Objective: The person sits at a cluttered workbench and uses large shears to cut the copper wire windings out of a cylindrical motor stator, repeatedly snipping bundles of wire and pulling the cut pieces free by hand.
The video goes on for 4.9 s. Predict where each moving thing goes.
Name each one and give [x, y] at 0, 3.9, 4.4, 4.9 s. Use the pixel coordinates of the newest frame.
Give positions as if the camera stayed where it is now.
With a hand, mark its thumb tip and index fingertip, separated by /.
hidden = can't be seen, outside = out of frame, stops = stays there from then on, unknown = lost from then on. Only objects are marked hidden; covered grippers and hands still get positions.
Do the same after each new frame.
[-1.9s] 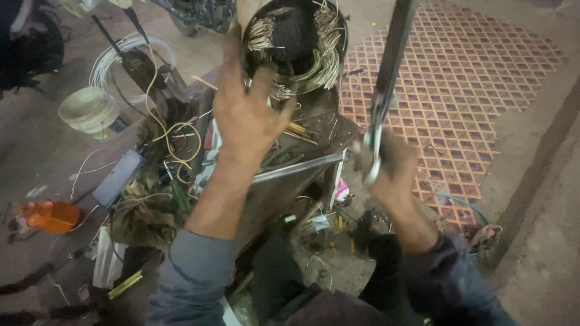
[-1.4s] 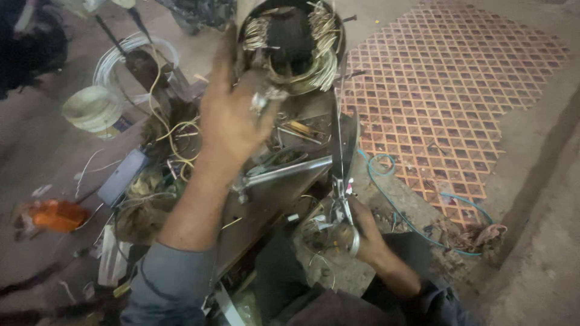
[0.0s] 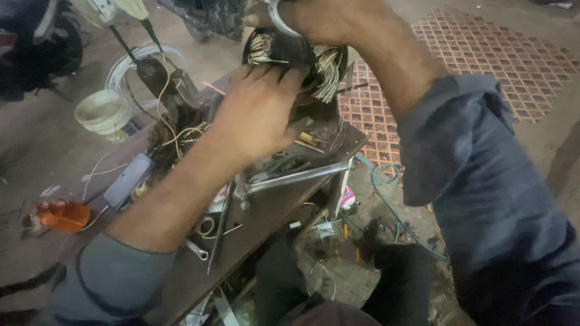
large metal shears: [279, 18] hidden [397, 153] [329, 170]
left hand: [304, 124]/[299, 72] [299, 110]/[302, 78] [289, 129]/[278, 82] [292, 112]/[288, 79]

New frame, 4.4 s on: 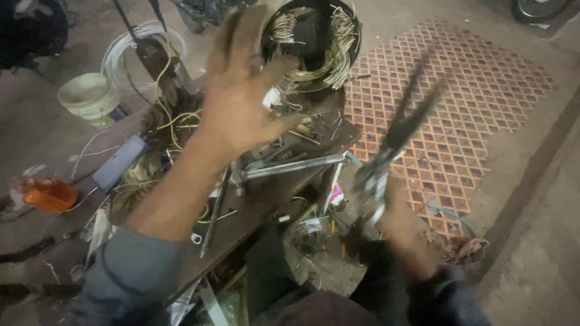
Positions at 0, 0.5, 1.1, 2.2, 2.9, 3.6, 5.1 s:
large metal shears: [391, 147] [325, 161] [321, 157] [317, 126] [315, 121] [309, 140] [315, 157]
left hand: [292, 115]/[285, 67] [294, 100]/[293, 66] [300, 93]/[294, 61] [299, 81]/[300, 57] [298, 82]/[301, 57] [292, 87]/[291, 66] [292, 87]/[293, 59]
right hand: [361, 195]/[364, 176] [324, 207]/[320, 208] [325, 198]/[324, 190] [300, 166]/[310, 168] [300, 163]/[309, 167] [292, 178]/[305, 178] [312, 197]/[308, 197]

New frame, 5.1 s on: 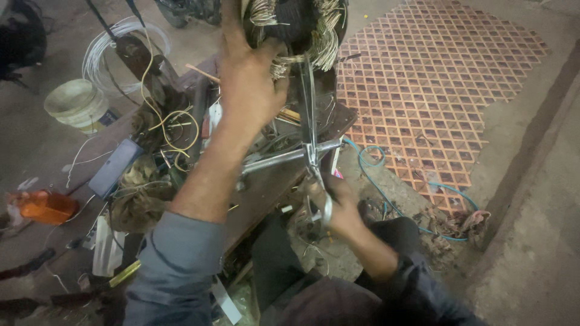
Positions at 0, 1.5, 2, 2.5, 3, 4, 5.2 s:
large metal shears: [311, 145] [304, 97] [303, 85] [302, 86] [305, 109] [303, 132] [302, 116]
right hand: [311, 186]/[308, 185] [292, 138]/[299, 129] [292, 125]/[297, 118] [293, 128]/[301, 120] [289, 150]/[297, 149] [290, 172]/[303, 167] [290, 154]/[302, 154]

